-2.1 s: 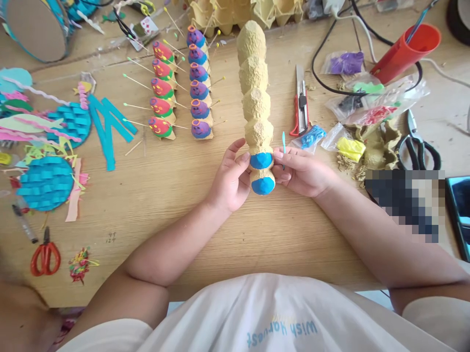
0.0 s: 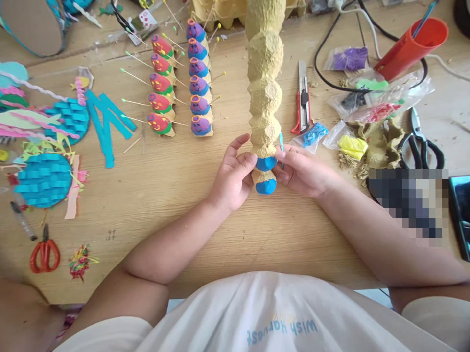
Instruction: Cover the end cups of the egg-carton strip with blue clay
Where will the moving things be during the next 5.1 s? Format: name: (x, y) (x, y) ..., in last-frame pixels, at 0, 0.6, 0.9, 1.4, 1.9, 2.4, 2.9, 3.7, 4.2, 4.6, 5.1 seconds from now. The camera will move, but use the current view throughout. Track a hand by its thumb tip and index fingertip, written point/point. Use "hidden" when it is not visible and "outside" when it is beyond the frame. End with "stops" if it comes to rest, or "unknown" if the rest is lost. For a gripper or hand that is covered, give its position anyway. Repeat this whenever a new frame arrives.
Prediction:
yellow egg-carton strip with blue clay: (265, 98) (265, 99) (264, 98) (265, 99) (266, 99) (265, 98) (262, 99) (264, 99) (264, 99) (264, 100) (260, 109)

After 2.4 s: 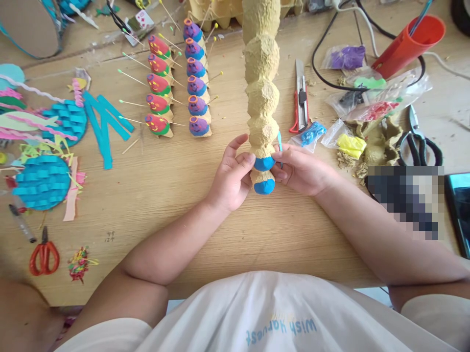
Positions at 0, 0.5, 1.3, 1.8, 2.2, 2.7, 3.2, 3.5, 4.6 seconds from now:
yellow egg-carton strip with blue clay: (262, 98) (260, 98) (261, 98) (261, 98) (261, 99) (257, 108) (256, 125) stops
left hand: (255, 151)/(245, 131) (255, 149)/(243, 129) (256, 150)/(246, 134) (254, 151)/(246, 135) (255, 148)/(245, 131) (252, 146)/(246, 132) (253, 147)/(244, 133) (249, 143)/(242, 129) (252, 146)/(242, 131)
right hand: (266, 154)/(274, 160) (267, 153)/(274, 159) (269, 147)/(274, 156) (269, 150)/(272, 160) (268, 150)/(272, 161) (270, 148)/(274, 157) (262, 149)/(276, 163) (274, 139)/(280, 162) (256, 158)/(279, 155)

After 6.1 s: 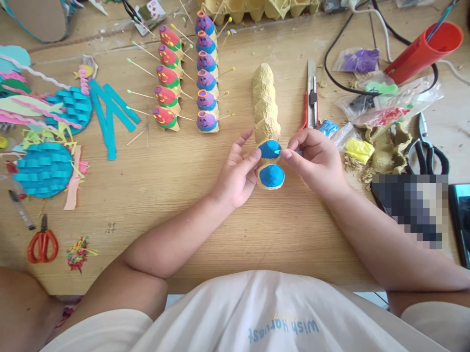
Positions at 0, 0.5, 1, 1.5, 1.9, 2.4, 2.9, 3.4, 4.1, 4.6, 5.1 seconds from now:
yellow egg-carton strip with blue clay: (267, 123) (267, 124) (266, 124) (266, 124) (267, 122) (269, 123) (268, 122) (269, 123) (277, 121) stops
small teal sculpting tool: (289, 152) (290, 154) (291, 156) (291, 157) (290, 149) (289, 157) (290, 158) (291, 147) (309, 126) hidden hidden
left hand: (260, 148)/(250, 128) (262, 147)/(250, 128) (266, 149)/(252, 128) (267, 149)/(252, 128) (262, 145)/(255, 128) (260, 146)/(254, 128) (264, 146)/(257, 129) (264, 147)/(258, 130) (264, 147)/(259, 122) (262, 148)/(263, 124) (265, 147)/(264, 123)
right hand: (275, 159)/(288, 154) (271, 161)/(290, 156) (269, 160)/(291, 158) (268, 162)/(292, 159) (280, 152)/(297, 153) (269, 166)/(291, 160) (266, 163)/(290, 161) (282, 149)/(295, 153) (313, 127)/(306, 137) (289, 127)/(298, 139) (295, 124)/(303, 136)

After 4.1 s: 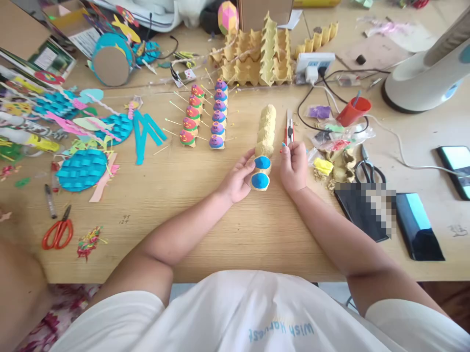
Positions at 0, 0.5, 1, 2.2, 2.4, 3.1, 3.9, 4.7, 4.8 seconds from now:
yellow egg-carton strip with blue clay: (265, 144) (264, 146) (266, 146) (262, 135) (261, 134) (260, 131) (260, 127) (257, 136) (256, 135)
small teal sculpting tool: (284, 147) hidden hidden (273, 155) (272, 155) (276, 155) (277, 153) (272, 157) (273, 157)
left hand: (256, 161)/(253, 144) (255, 161)/(256, 146) (257, 161)/(256, 145) (254, 151)/(253, 138) (254, 150)/(251, 136) (256, 150)/(252, 136) (257, 150)/(252, 137) (254, 147)/(249, 138) (255, 147)/(249, 138)
right hand: (285, 147)/(284, 154) (273, 148)/(280, 156) (277, 146)/(283, 154) (263, 153)/(268, 159) (262, 153)/(269, 159) (266, 152)/(272, 159) (267, 150)/(275, 158) (259, 155)/(269, 162) (260, 154)/(270, 162)

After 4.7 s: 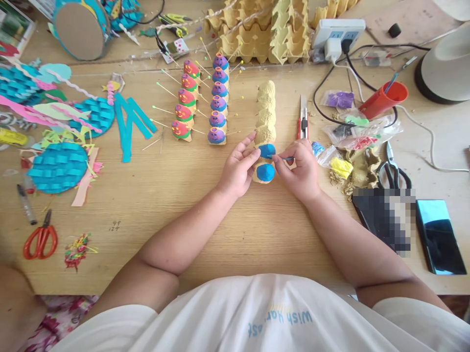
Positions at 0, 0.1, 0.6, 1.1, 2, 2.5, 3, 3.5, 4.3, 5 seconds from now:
yellow egg-carton strip with blue clay: (266, 130) (265, 129) (267, 128) (265, 126) (268, 120) (272, 112) (271, 116) (271, 133) (270, 135) (265, 133)
small teal sculpting tool: (285, 158) (286, 158) (287, 157) (286, 158) (288, 157) (290, 157) (292, 153) (290, 149) (288, 154) (287, 160)
left hand: (263, 145)/(256, 132) (264, 145)/(256, 132) (268, 149)/(257, 134) (270, 150)/(258, 135) (272, 154)/(260, 134) (273, 158)/(263, 136) (274, 155)/(262, 134) (264, 145)/(260, 137) (266, 147)/(258, 140) (270, 152)/(259, 143)
right hand: (270, 155)/(281, 163) (271, 155)/(282, 163) (274, 154)/(283, 162) (271, 155)/(284, 163) (273, 153)/(286, 161) (275, 152)/(288, 159) (282, 148)/(287, 155) (284, 147)/(285, 152) (279, 150)/(282, 156) (273, 157)/(283, 162)

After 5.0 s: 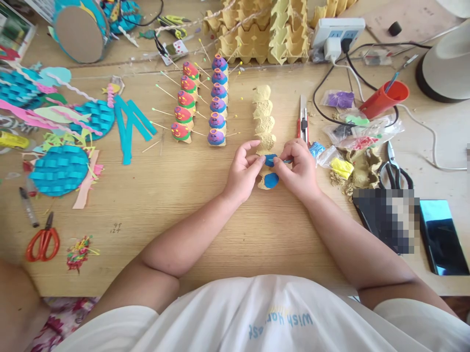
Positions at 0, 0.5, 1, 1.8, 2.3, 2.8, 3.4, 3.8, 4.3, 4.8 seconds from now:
yellow egg-carton strip with blue clay: (264, 134) (268, 126) (271, 111) (273, 111) (271, 112) (267, 126) (265, 125) (268, 118) (270, 114) (273, 106)
small teal sculpting tool: (286, 161) (299, 152) (296, 150) (292, 152) stops
left hand: (270, 153)/(258, 144) (259, 145)/(253, 138) (264, 148)/(255, 141) (264, 151)/(256, 138) (264, 151)/(255, 137) (264, 150)/(253, 133) (269, 155)/(251, 132) (267, 151)/(249, 130) (269, 153)/(250, 129) (262, 148)/(255, 132)
right hand: (273, 158)/(283, 163) (287, 145)/(293, 154) (280, 150)/(283, 161) (278, 152)/(281, 162) (276, 151)/(281, 163) (274, 151)/(279, 159) (266, 158)/(274, 165) (272, 156)/(276, 161) (272, 156)/(277, 162) (278, 155)/(280, 163)

